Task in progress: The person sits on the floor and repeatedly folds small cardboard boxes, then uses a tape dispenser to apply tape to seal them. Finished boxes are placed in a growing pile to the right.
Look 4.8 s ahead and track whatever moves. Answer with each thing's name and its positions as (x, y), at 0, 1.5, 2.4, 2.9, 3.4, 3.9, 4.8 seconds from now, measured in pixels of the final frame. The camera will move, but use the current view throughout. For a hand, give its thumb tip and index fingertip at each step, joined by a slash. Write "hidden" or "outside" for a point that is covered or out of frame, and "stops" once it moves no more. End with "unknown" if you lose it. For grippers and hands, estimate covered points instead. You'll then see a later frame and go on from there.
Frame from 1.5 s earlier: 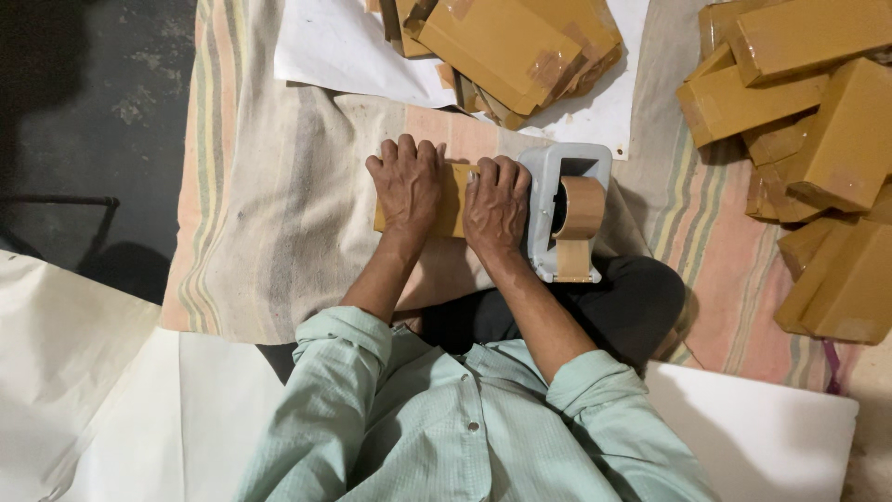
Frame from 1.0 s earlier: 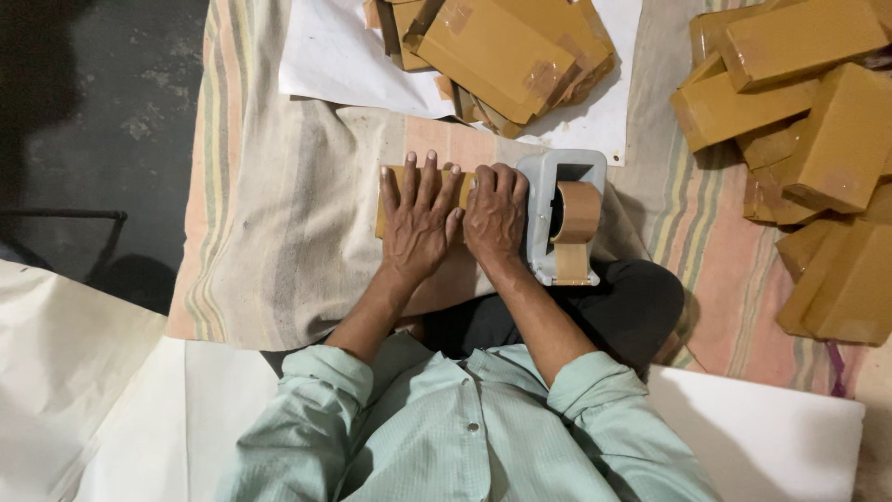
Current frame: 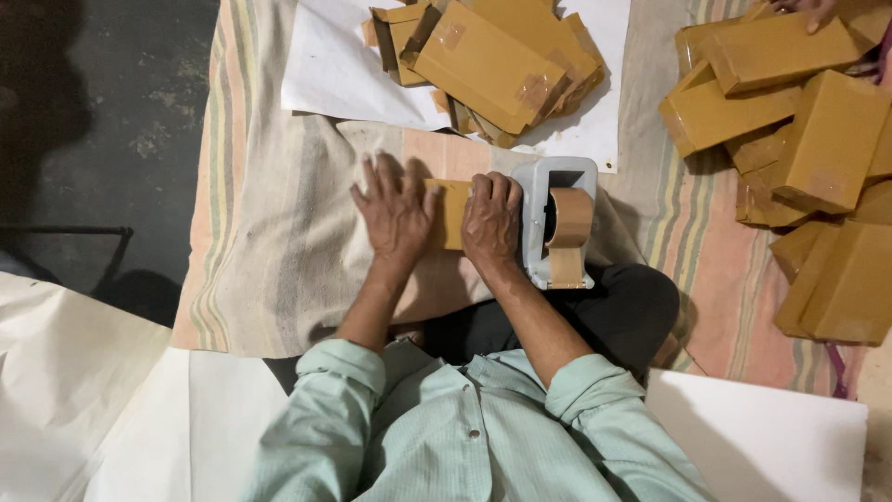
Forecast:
folded brown cardboard box: (446, 215) (442, 215) (439, 220) (426, 208) (426, 212) (424, 207) (435, 210)
left hand: (441, 186)/(412, 156) (426, 255)/(425, 165) (419, 255)/(425, 171) (415, 213)/(375, 168) (400, 196)/(358, 169) (442, 230)/(393, 172) (429, 250)/(399, 164)
right hand: (473, 196)/(476, 179) (439, 259)/(461, 174) (443, 254)/(462, 181) (429, 237)/(463, 197) (449, 184)/(477, 155) (452, 187)/(468, 170) (445, 258)/(471, 186)

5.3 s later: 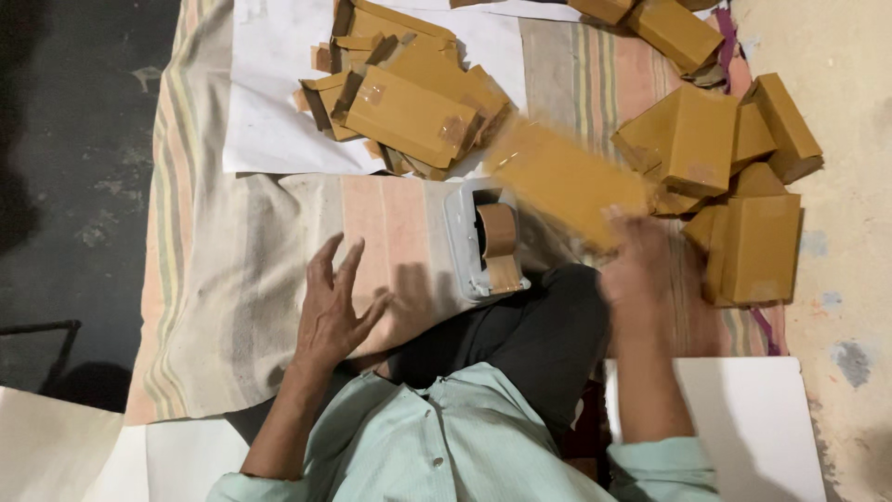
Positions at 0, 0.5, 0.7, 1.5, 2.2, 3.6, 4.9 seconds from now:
folded brown cardboard box: (567, 181) (748, 114) stops
brown cardboard box with end flaps: (410, 117) (410, 117) (410, 117) (357, 127) (374, 303) (384, 306) (397, 319)
left hand: (393, 300)/(358, 240) (368, 271)/(356, 238) (375, 260)/(354, 228) (378, 260)/(346, 227) (350, 286)/(326, 254) (352, 255)/(312, 233) (358, 250)/(363, 255)
right hand: (614, 219)/(607, 202) (509, 229)/(499, 223) (471, 182)/(473, 173) (408, 155)/(414, 135) (398, 275)/(407, 232) (396, 263)/(396, 220) (418, 244)/(416, 252)

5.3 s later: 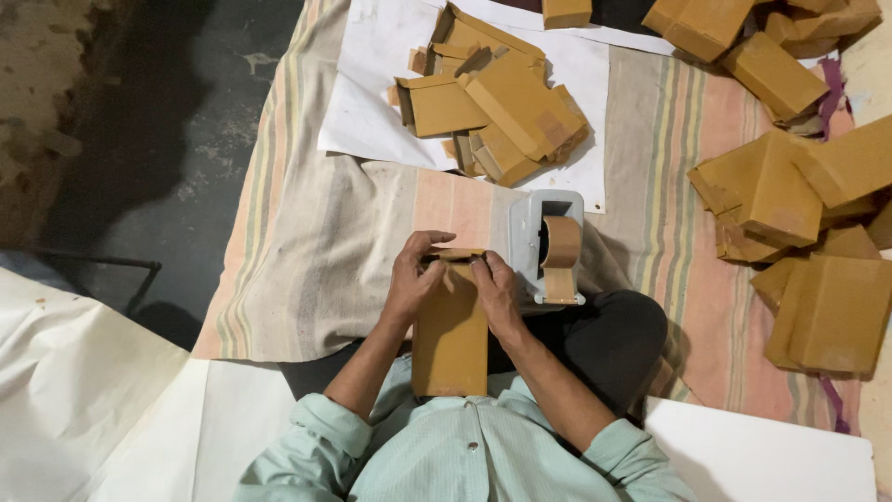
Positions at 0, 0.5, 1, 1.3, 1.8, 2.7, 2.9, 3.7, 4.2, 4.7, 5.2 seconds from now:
brown cardboard box with end flaps: (450, 323) (449, 330) (451, 329) (436, 299) (453, 304) (448, 325) (447, 323) (441, 335) (447, 339) (446, 342) (445, 317)
left hand: (437, 259)/(447, 236) (445, 257)/(447, 249) (447, 278)/(446, 260) (406, 246)/(404, 238) (407, 260)/(408, 247) (428, 254)/(428, 265) (429, 252)/(417, 255) (431, 242)/(436, 250) (447, 290)/(453, 274) (445, 292)/(435, 273) (463, 277)/(459, 254)
right hand: (473, 261)/(468, 266) (478, 265)/(476, 253) (479, 265)/(464, 261) (478, 298)/(461, 257) (464, 284)/(465, 265) (487, 246)/(466, 241) (490, 249)/(468, 246) (462, 262)/(443, 249) (475, 258)/(451, 261) (451, 291)/(451, 259) (531, 309)/(530, 308)

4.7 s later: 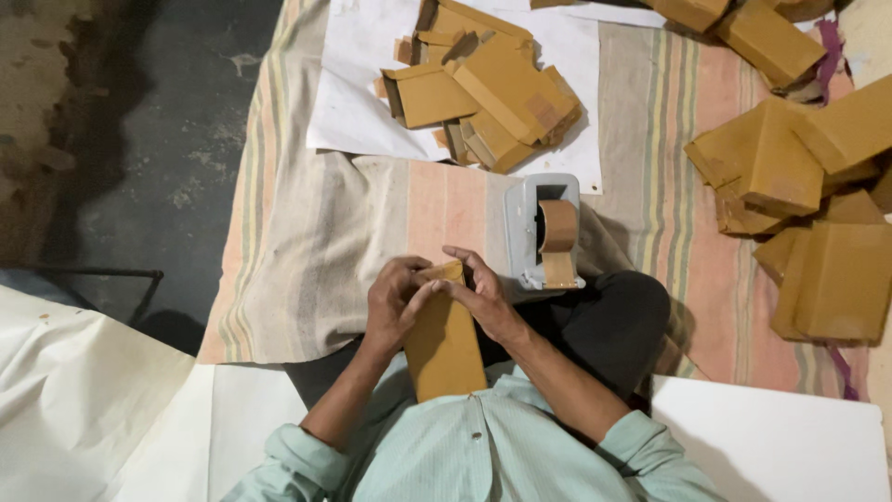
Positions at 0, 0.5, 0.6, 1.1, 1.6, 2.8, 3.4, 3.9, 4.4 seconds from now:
brown cardboard box with end flaps: (443, 337) (440, 313) (438, 303) (463, 330) (460, 330) (460, 327) (431, 331) (424, 341) (427, 343)
strip of brown tape: hidden hidden (558, 273) (556, 280) (565, 306) (542, 317) (488, 326) (456, 339) (455, 353)
left hand: (439, 287)/(428, 268) (457, 271)/(451, 248) (469, 275)/(472, 253) (503, 311)/(540, 273) (497, 305)/(539, 274) (496, 300)/(529, 256) (458, 327)/(426, 292) (445, 343)/(420, 321) (424, 365)/(449, 316)
right hand: (446, 286)/(445, 253) (527, 299)/(527, 299) (572, 279)/(574, 275) (557, 263)/(549, 274) (568, 297)/(559, 308) (537, 326)/(541, 333) (496, 318)/(482, 329) (457, 330)/(456, 352) (449, 338)/(450, 357)

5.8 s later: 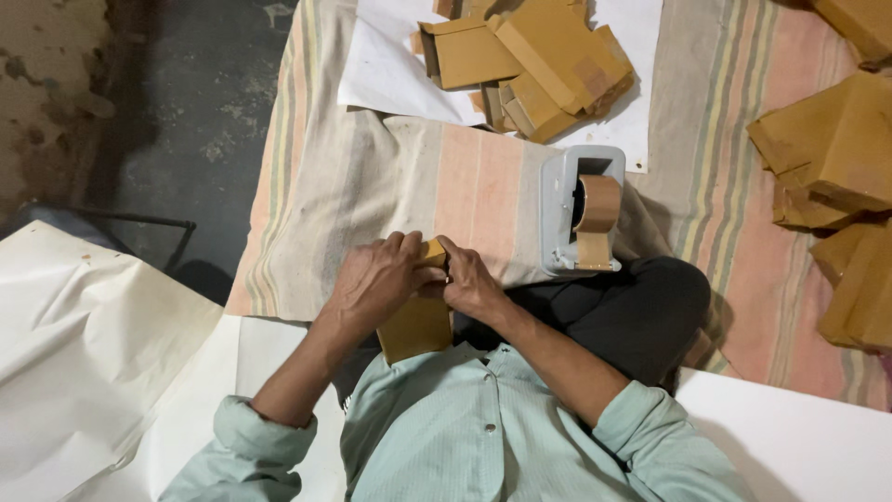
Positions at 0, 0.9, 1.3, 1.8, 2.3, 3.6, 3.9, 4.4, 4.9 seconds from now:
brown cardboard box with end flaps: (414, 307) (417, 265) (445, 282) (471, 280) (472, 279) (460, 258) (450, 212) (448, 209) (472, 203)
left hand: (434, 277)/(410, 252) (381, 226)/(371, 220) (407, 257)/(393, 253) (443, 294)/(401, 243) (410, 288)/(423, 260) (419, 266)/(412, 255) (409, 191)/(390, 181) (428, 212)/(384, 186) (440, 202)/(412, 172)
right hand: (417, 291)/(430, 251) (462, 236)/(454, 218) (497, 273)/(493, 242) (517, 251)/(514, 241) (532, 248)/(515, 252) (519, 226)/(507, 220) (499, 237)/(519, 214) (468, 243)/(512, 195) (465, 244)/(519, 197)

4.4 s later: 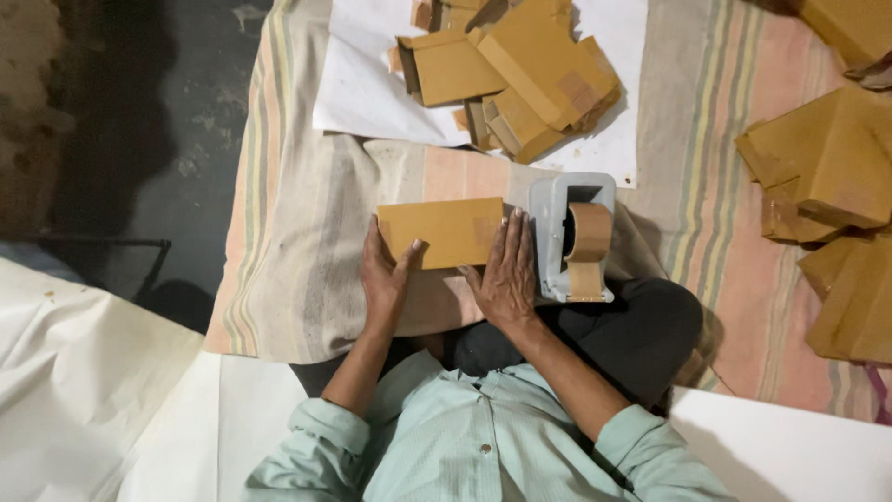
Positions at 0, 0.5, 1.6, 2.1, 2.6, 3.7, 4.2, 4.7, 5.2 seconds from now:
brown cardboard box with end flaps: (440, 233) (465, 225) (459, 229) (453, 231) (444, 222) (458, 230) (468, 238) (459, 233) (457, 237)
left hand: (419, 236)/(371, 209) (431, 224)/(400, 191) (442, 192)/(411, 154) (414, 246)/(390, 214) (448, 235)/(417, 185) (416, 269)/(421, 196) (461, 291)/(433, 199) (435, 276)/(435, 202) (432, 276)/(428, 204)
right hand: (462, 266)/(508, 218) (459, 268)/(516, 219) (448, 271)/(495, 201) (447, 276)/(489, 206) (446, 267)/(471, 194) (456, 265)/(490, 196) (460, 276)/(502, 206) (463, 276)/(485, 198) (453, 272)/(475, 198)

